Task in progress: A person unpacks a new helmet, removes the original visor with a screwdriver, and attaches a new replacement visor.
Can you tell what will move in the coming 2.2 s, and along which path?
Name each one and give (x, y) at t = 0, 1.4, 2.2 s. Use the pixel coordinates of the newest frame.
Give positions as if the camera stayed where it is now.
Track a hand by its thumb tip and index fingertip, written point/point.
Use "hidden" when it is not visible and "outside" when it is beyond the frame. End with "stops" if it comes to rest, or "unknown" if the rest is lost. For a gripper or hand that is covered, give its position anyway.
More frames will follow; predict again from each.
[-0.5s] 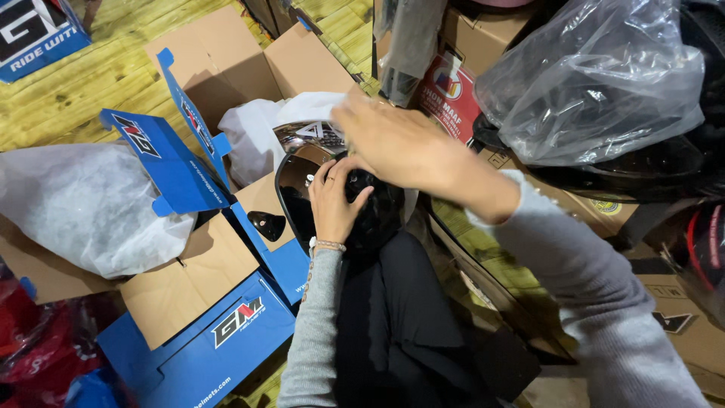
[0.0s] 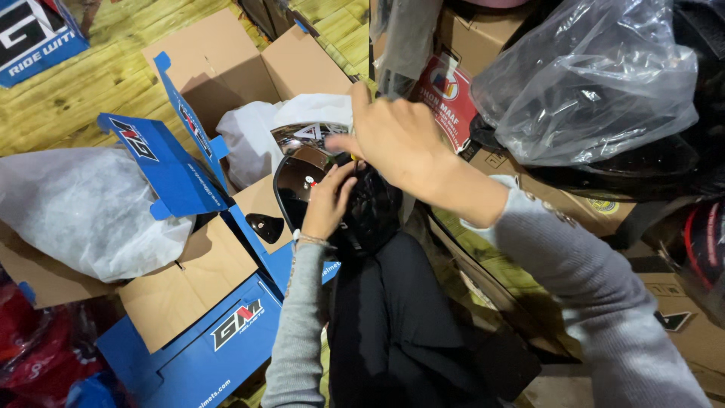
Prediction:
right hand: (336, 156)/(356, 120) (360, 159)/(340, 144) (358, 143)/(347, 134)

